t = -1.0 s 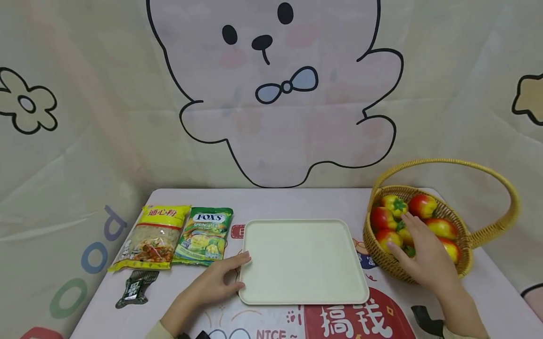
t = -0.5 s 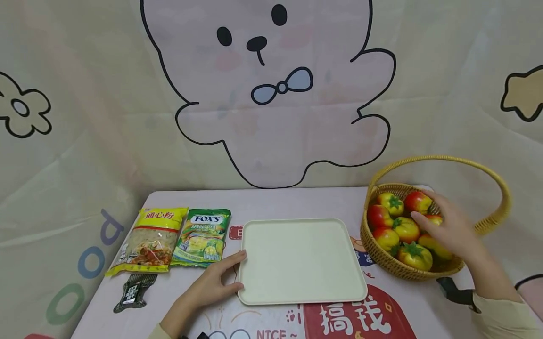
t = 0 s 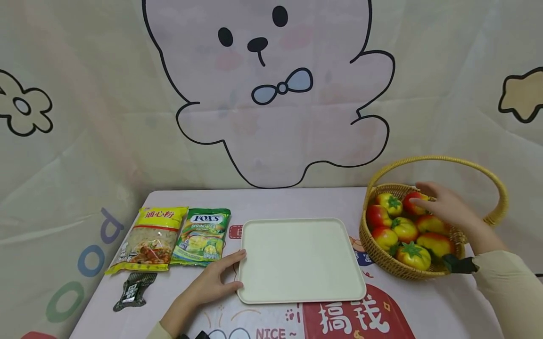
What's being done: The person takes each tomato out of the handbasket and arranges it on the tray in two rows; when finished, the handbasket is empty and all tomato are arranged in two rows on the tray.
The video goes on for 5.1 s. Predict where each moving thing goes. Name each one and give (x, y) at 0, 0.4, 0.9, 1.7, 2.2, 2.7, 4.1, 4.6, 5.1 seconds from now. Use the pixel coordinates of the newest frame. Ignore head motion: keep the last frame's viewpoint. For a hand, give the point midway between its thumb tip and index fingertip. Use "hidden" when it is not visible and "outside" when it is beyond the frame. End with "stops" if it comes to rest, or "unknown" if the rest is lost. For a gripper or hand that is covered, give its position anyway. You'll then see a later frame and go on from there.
red-yellow tomato with green stem: (389, 204) (389, 204) (389, 204) (387, 203) (386, 203) (387, 198) (401, 197) (386, 212) (347, 216)
right hand: (418, 192) (402, 190) (394, 198) (395, 202) (395, 201) (396, 198) (401, 194) (390, 208) (349, 214)

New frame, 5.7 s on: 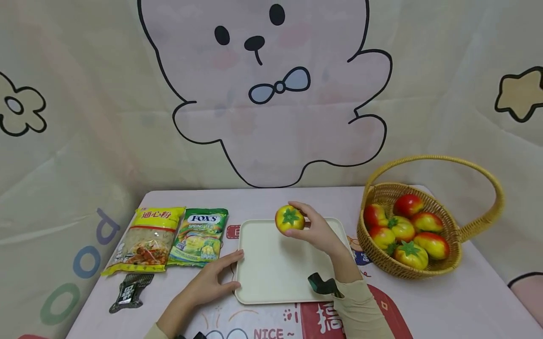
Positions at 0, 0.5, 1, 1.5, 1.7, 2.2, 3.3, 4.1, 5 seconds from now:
red-yellow tomato with green stem: (290, 220) (269, 223) (262, 227) stops
right hand: (290, 218) (270, 220) (262, 225) (264, 223) (264, 224) (266, 224) (282, 211) (341, 204) (423, 185)

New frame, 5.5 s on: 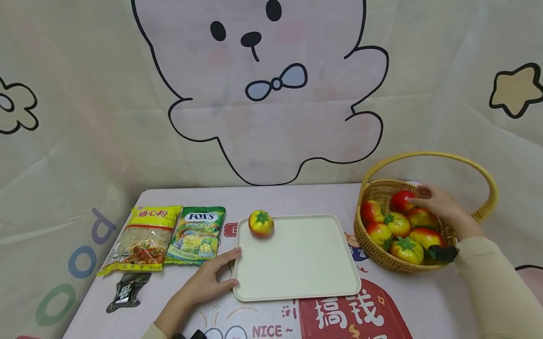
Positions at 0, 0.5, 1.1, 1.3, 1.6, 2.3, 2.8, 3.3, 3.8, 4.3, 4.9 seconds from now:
red-yellow tomato with green stem: (403, 202) (404, 202) (402, 201) (401, 200) (401, 200) (402, 194) (399, 192) (401, 192) (401, 193) (386, 203) (352, 214)
right hand: (418, 193) (416, 200) (411, 199) (409, 199) (408, 200) (407, 193) (401, 190) (402, 188) (399, 189) (384, 201) (348, 212)

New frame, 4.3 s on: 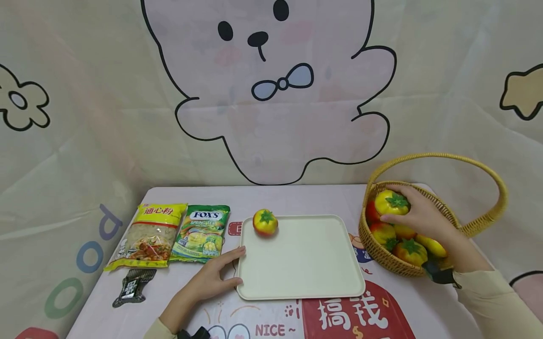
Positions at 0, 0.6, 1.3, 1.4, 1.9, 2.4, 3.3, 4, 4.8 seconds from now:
red-yellow tomato with green stem: (392, 204) (357, 215) (313, 219) (308, 221) (295, 222) (292, 221) stops
right hand: (390, 202) (353, 213) (311, 219) (306, 220) (292, 220) (290, 220) (289, 219) (298, 215) (337, 214)

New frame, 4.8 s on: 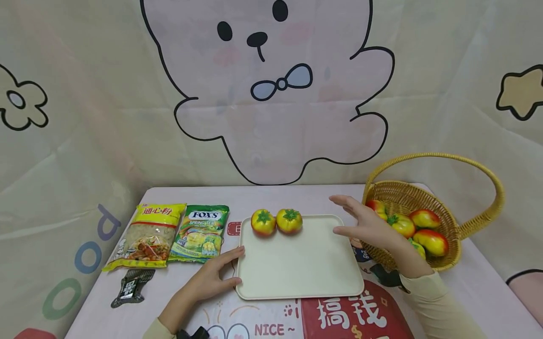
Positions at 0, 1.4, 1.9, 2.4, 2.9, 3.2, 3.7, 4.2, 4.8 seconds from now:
red-yellow tomato with green stem: (401, 225) (401, 225) (399, 224) (400, 222) (401, 213) (395, 212) (379, 214) (360, 216) (330, 218)
right hand: (336, 214) (402, 215) (400, 222) (402, 219) (403, 209) (399, 209) (385, 212) (365, 215) (334, 217)

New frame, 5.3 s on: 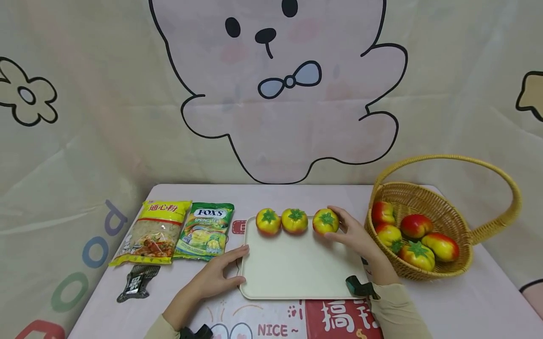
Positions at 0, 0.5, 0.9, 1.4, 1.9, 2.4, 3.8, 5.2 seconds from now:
right hand: (330, 221) (325, 221) (327, 221) (329, 220) (333, 218) (360, 214) (409, 200) (390, 211)

